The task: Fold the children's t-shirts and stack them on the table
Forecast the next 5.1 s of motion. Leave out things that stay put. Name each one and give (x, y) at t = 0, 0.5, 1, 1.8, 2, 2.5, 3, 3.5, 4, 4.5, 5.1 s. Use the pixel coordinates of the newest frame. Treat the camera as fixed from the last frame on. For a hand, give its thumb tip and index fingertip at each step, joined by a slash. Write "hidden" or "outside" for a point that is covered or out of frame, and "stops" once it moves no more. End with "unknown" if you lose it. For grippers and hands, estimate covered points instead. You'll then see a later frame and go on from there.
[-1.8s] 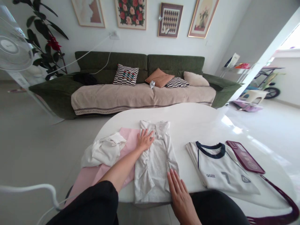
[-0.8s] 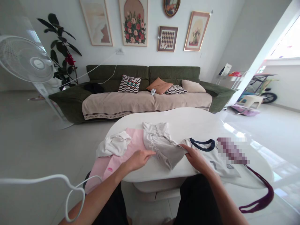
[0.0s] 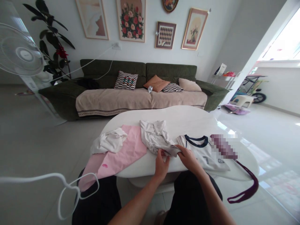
light grey t-shirt with blue lettering: (158, 139) (157, 135) (158, 142) (157, 159) (157, 159) (157, 161) (159, 164) (160, 154) stops
left hand: (169, 158)/(166, 151) (168, 154)/(164, 144) (149, 161)/(159, 160) (142, 211)/(147, 195) (140, 214)/(147, 194) (135, 185)/(143, 176) (140, 178)/(145, 174) (149, 136)/(148, 137) (146, 134)/(145, 133) stops
right hand: (180, 153)/(172, 147) (176, 149)/(172, 148) (183, 166)/(173, 156) (182, 198)/(169, 185) (182, 198)/(169, 185) (186, 197)/(173, 183) (184, 175)/(179, 172) (171, 139)/(173, 141) (171, 136)/(172, 138) (172, 144)/(176, 148) (170, 142)/(172, 146)

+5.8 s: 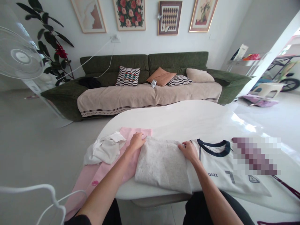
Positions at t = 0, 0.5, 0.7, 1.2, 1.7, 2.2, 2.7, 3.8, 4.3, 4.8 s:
light grey t-shirt with blue lettering: (163, 164) (170, 144) (172, 140) (173, 173) (159, 164) (162, 174) (160, 177) (158, 174) (166, 180) (237, 168)
left hand: (145, 141)/(145, 138) (145, 127)/(144, 124) (143, 126)/(141, 124) (175, 131)/(176, 128) (137, 151)/(134, 149) (139, 174)/(139, 165) (142, 148)/(140, 147) (144, 160)/(142, 160) (148, 162)/(150, 160) (207, 157)/(200, 144)
right hand: (179, 145)/(182, 144) (196, 137)/(196, 133) (199, 157)/(197, 151) (143, 178)/(139, 179) (180, 151)/(179, 147) (184, 171)/(187, 170) (182, 148)/(182, 149) (173, 158)/(175, 155) (177, 159)/(177, 156) (244, 155)/(243, 149)

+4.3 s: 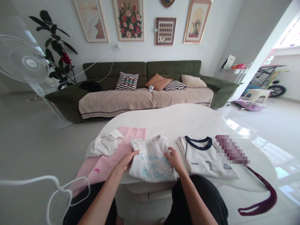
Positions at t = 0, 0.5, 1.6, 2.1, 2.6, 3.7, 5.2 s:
light grey t-shirt with blue lettering: (152, 160) (206, 152) (202, 154) (196, 159) stops
pink t-shirt with colorful print: (112, 161) (112, 161) (112, 161) (112, 161) (134, 158) (153, 154) (98, 140)
crumpled white t-shirt: (105, 144) (105, 144) (105, 144) (103, 143) (100, 143) (68, 138) (68, 138)
left hand: (141, 152)/(143, 151) (188, 147)/(184, 138) (196, 167)/(191, 149) (107, 154)/(106, 150) (118, 144)/(116, 141) (141, 150)/(146, 149) unknown
right hand: (166, 151)/(167, 149) (219, 146)/(221, 143) (203, 151)/(210, 143) (175, 147)/(174, 148) (160, 139)/(159, 139) (171, 143)/(161, 144) (101, 192)/(88, 189)

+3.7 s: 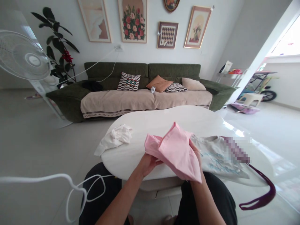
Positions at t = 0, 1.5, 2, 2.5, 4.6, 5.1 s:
pink t-shirt with colorful print: (176, 150) (137, 137) (155, 161) (164, 147) (161, 124) (158, 142)
right hand: (185, 142)/(174, 142) (139, 182)/(127, 180) (173, 151)/(169, 141) (179, 129)/(183, 120) (203, 135)/(200, 132) (167, 146)/(165, 139)

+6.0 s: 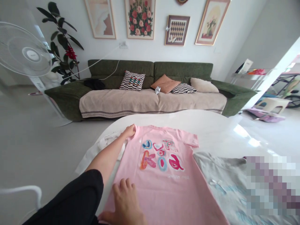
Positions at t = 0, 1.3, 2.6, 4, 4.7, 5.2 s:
pink t-shirt with colorful print: (164, 172) (173, 174) (169, 175) (164, 172) (164, 172) (167, 174)
left hand: (135, 132)/(137, 128) (155, 123)/(154, 121) (141, 139)/(147, 133) (142, 140)/(143, 133) (144, 140)/(144, 133) (148, 142)/(144, 134)
right hand: (100, 220)/(114, 188) (167, 210)/(162, 201) outside/(137, 216) (157, 132)/(159, 131) (152, 133)/(153, 127) (180, 134)/(182, 132)

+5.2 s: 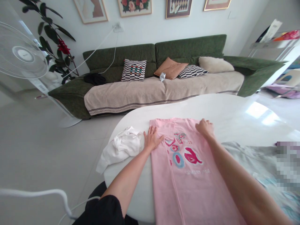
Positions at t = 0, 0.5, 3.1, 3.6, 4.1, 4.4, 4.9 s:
pink t-shirt with colorful print: (188, 167) (188, 167) (178, 169) (181, 173) (181, 173) (179, 173) (177, 172)
left hand: (164, 136)/(157, 127) (164, 137)/(157, 127) (164, 115)/(174, 123) (176, 121)/(177, 120) unknown
right hand: (197, 124)/(199, 122) (204, 124)/(206, 122) (174, 144)/(176, 133) (229, 199)/(228, 203) (217, 216)/(202, 191) (211, 215)/(196, 196) (209, 204)/(196, 180)

